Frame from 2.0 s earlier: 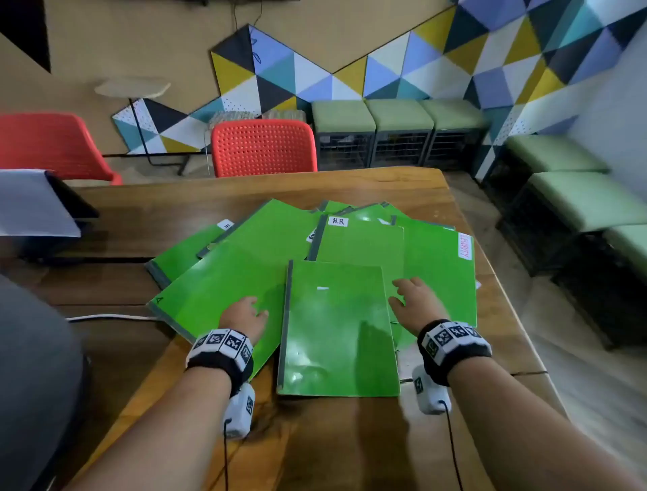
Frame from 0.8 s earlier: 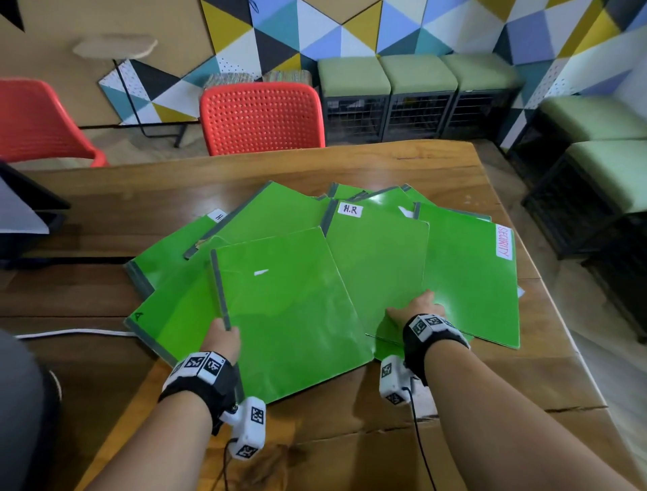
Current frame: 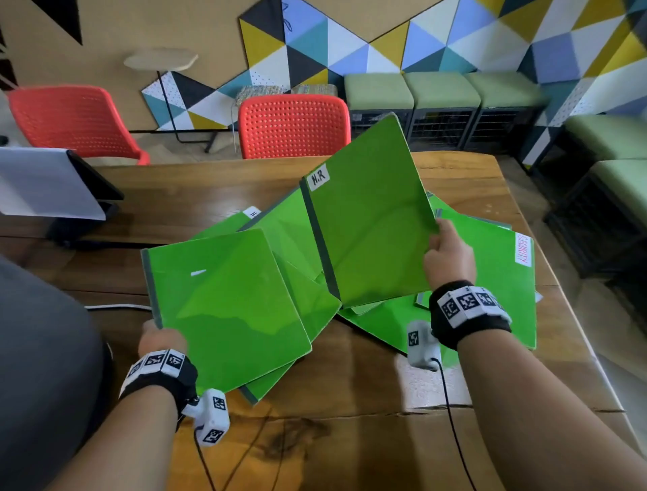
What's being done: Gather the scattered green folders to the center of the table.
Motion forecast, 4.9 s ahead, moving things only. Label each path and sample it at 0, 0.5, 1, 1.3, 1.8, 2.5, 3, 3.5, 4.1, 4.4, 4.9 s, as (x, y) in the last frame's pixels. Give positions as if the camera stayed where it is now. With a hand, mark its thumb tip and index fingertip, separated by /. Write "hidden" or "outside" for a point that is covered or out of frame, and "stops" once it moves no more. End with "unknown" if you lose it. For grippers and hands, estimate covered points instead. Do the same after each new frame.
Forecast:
green folder with H.R label: (369, 218) (299, 268) (254, 305) (284, 289) (338, 300) (336, 303) (292, 301) hidden hidden hidden hidden
green folder with red SECURITY label: (492, 273) (492, 273) (492, 273) (492, 273) (479, 276) (485, 275) (364, 299) (344, 300) (350, 288) (357, 279) (339, 280)
green folder with handwritten Security label: (288, 233) (288, 233) (288, 233) (288, 233) (288, 233) (288, 233) (288, 233) (288, 233) (289, 219) (287, 230) (269, 256)
left hand: (159, 338)/(160, 328) (208, 294)/(209, 316) (209, 333)/(200, 344) (234, 305)/(208, 291) (293, 299)/(273, 277) (287, 304)/(281, 279) (292, 296)/(279, 306) (304, 297)/(280, 281) (266, 246)/(259, 226) (260, 259)/(246, 243) (258, 297)/(256, 287)
right hand: (444, 255)/(436, 221) (373, 268)/(366, 248) (320, 300)/(323, 285) (348, 286)/(349, 281) (412, 300)/(435, 288) (435, 300)/(413, 269) (332, 347)/(334, 341) (375, 297)/(386, 290) (390, 295)/(404, 285) (401, 279)/(415, 270) (384, 283)/(387, 287)

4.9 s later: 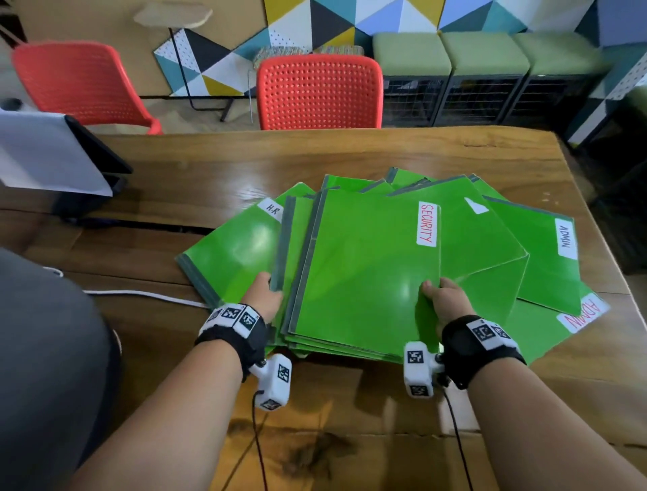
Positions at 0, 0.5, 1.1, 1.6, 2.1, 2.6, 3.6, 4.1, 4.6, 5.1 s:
green folder with red SECURITY label: (366, 273) (370, 294) (356, 300) (340, 290) (327, 277) (357, 301) (321, 314) hidden hidden hidden
green folder with small H.R label: (238, 253) (242, 277) hidden hidden hidden hidden hidden hidden hidden hidden
green folder with torn white label: (475, 231) (475, 231) (475, 231) (475, 231) (446, 242) (471, 298) (471, 245) (328, 316) (343, 291) (343, 325)
left hand: (277, 291)/(275, 279) (238, 317)/(215, 312) (255, 323)/(263, 309) (285, 295)/(269, 293) (266, 287)/(257, 287) (296, 302)/(282, 297) (258, 324)/(245, 316) (282, 335)/(253, 324) (276, 348)/(271, 317) (267, 380)/(263, 347)
right hand: (422, 284)/(423, 287) (425, 294)/(438, 287) (410, 298)/(422, 288) (458, 292)/(453, 283) (409, 298)/(411, 276) (459, 328)/(499, 307) (562, 270)/(559, 231) (401, 333)/(397, 306) (417, 318)/(438, 287) (443, 376)/(453, 340)

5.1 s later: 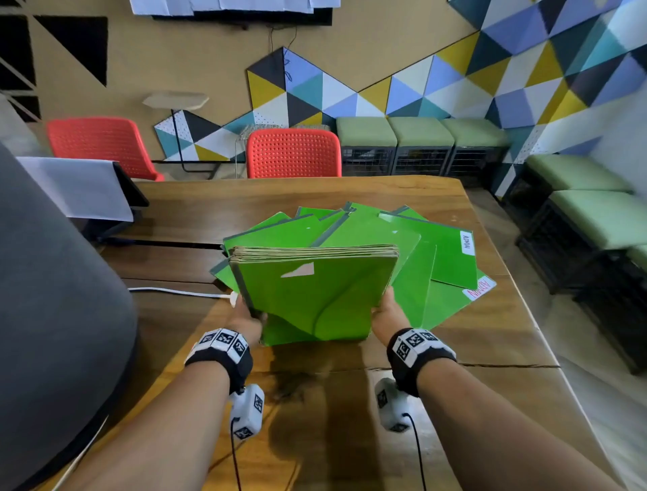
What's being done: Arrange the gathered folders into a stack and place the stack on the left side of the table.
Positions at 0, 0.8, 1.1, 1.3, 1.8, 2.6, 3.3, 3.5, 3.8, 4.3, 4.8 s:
green folder with torn white label: (313, 299) (281, 410) (274, 408) stops
pale green folder with tiny white mark: (379, 233) (379, 233) (379, 233) (379, 233) (379, 233) (342, 217) (319, 214) (318, 227) (311, 226) (322, 226) (351, 229)
green folder with grey spine: (278, 235) (278, 235) (278, 235) (278, 235) (274, 259) (277, 274) (294, 329) (308, 345) (308, 338) (329, 318) (358, 321)
left hand: (260, 318)/(257, 301) (227, 408)/(200, 401) (230, 374)/(214, 364) (260, 328)/(248, 328) (281, 279)/(262, 259) (269, 277)/(250, 242) (269, 270)/(256, 265) (269, 289)/(258, 280) (279, 277)/(256, 265) (284, 266)/(260, 254) (308, 270)/(286, 263)
right hand: (376, 308)/(383, 290) (338, 390)/(341, 368) (338, 363)/(343, 367) (356, 329)/(356, 327) (378, 287)/(393, 286) (385, 291)/(395, 291) (359, 286)/(372, 285) (364, 298)/(373, 291) (357, 291)/(363, 279) (410, 307)/(441, 298) (435, 293)/(438, 289)

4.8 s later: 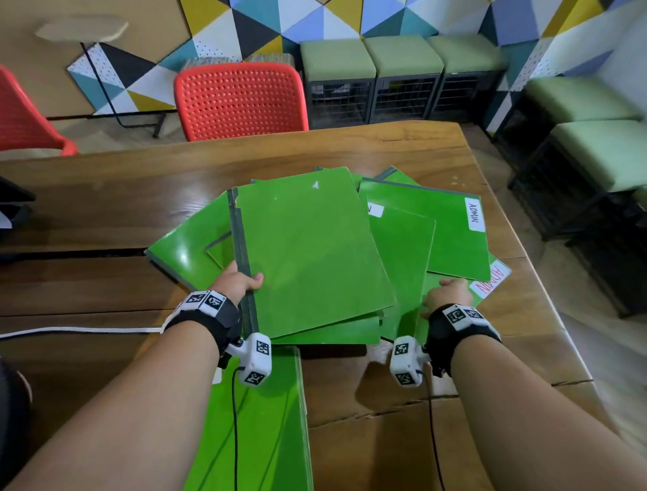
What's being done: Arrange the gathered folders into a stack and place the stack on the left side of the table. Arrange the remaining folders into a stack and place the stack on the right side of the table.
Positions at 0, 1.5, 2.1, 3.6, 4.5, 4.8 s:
pale green folder with tiny white mark: (311, 253) (344, 279) (340, 275) (243, 319) (247, 419) (251, 420)
green folder with grey spine: (339, 330) (316, 339) (306, 341) hidden hidden hidden
pair of green folders: hidden (272, 231) (248, 229) hidden hidden hidden
left hand: (266, 280)/(238, 267) (249, 251)/(228, 247) (212, 251)/(204, 241) (140, 438)/(99, 390) outside outside/(109, 470)
right hand: (435, 294)/(439, 285) (389, 284)/(410, 279) (385, 293)/(404, 284) (295, 389)/(302, 333) (298, 483)/(302, 466) (314, 442)/(322, 461)

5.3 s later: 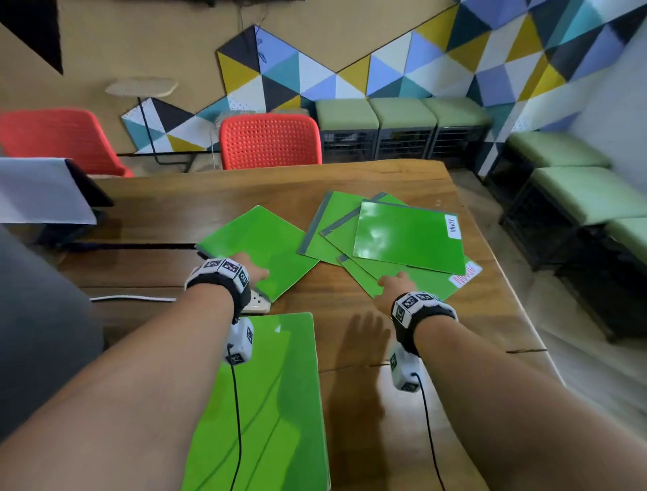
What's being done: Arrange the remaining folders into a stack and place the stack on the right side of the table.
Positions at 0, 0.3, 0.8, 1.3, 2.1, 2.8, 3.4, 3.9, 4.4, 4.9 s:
green folder with black ADMIN label: (407, 237) (407, 237) (405, 233) (400, 267) (362, 259) (356, 260) (348, 194) (344, 192) (341, 190) (338, 189)
plain glossy green folder: (258, 248) (258, 241) (266, 245) (292, 253) (272, 226) (256, 210) (338, 255) (382, 262) (358, 260) (325, 243)
green folder with black SECURITY label: (344, 235) (344, 235) (344, 235) (344, 235) (344, 235) (344, 235) (344, 235) (344, 235) (399, 221) (365, 211)
left hand: (266, 271)/(244, 263) (290, 264)/(269, 245) (314, 287)/(299, 257) (311, 282)/(318, 278) (247, 225)/(240, 213) (219, 217)/(207, 206) (301, 242)/(291, 235) (335, 249)/(324, 245) (326, 246)/(305, 248) (294, 238)/(280, 233)
right hand: (379, 296)/(384, 287) (384, 282)/(396, 266) (364, 274)/(375, 255) (395, 287)/(404, 282) (376, 277)/(403, 258) (379, 279)/(407, 258) (386, 240)/(382, 248) (424, 274)/(433, 275) (401, 272)/(403, 258) (415, 292)/(425, 271)

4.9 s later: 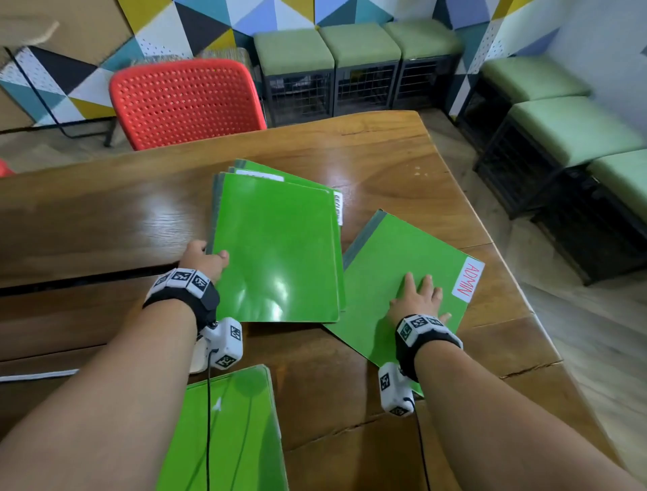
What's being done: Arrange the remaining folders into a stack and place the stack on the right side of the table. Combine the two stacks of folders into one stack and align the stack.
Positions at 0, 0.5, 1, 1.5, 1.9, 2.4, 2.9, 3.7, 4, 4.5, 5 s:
green folder with black ADMIN label: (278, 175) (245, 132) (328, 214) (326, 222) (328, 162) (329, 198) hidden hidden hidden hidden hidden
green folder with red ADMIN label: (404, 294) (383, 311) (414, 262) (413, 281) hidden hidden hidden hidden hidden hidden hidden
plain glossy green folder: (275, 248) (259, 232) (336, 291) (337, 305) (336, 275) (336, 296) (357, 304) outside outside outside (227, 486)
green folder with black SECURITY label: (323, 194) (311, 151) (397, 234) (391, 274) hidden hidden hidden hidden hidden hidden hidden
left hand: (226, 254)/(207, 248) (196, 249)/(182, 241) (286, 299)/(268, 287) (278, 318)/(261, 284) (269, 315)/(249, 285) (276, 339)/(253, 302) (270, 349)/(254, 319) outside outside outside outside/(147, 467)
right hand: (397, 304)/(407, 273) (395, 331)/(392, 300) (395, 293)/(404, 290) (391, 318)/(389, 303) (393, 299)/(409, 277) (413, 315)/(422, 292) (437, 321)/(436, 287) (281, 472)/(288, 441) (263, 476)/(282, 450) (271, 470)/(292, 451) (282, 447)/(319, 410)

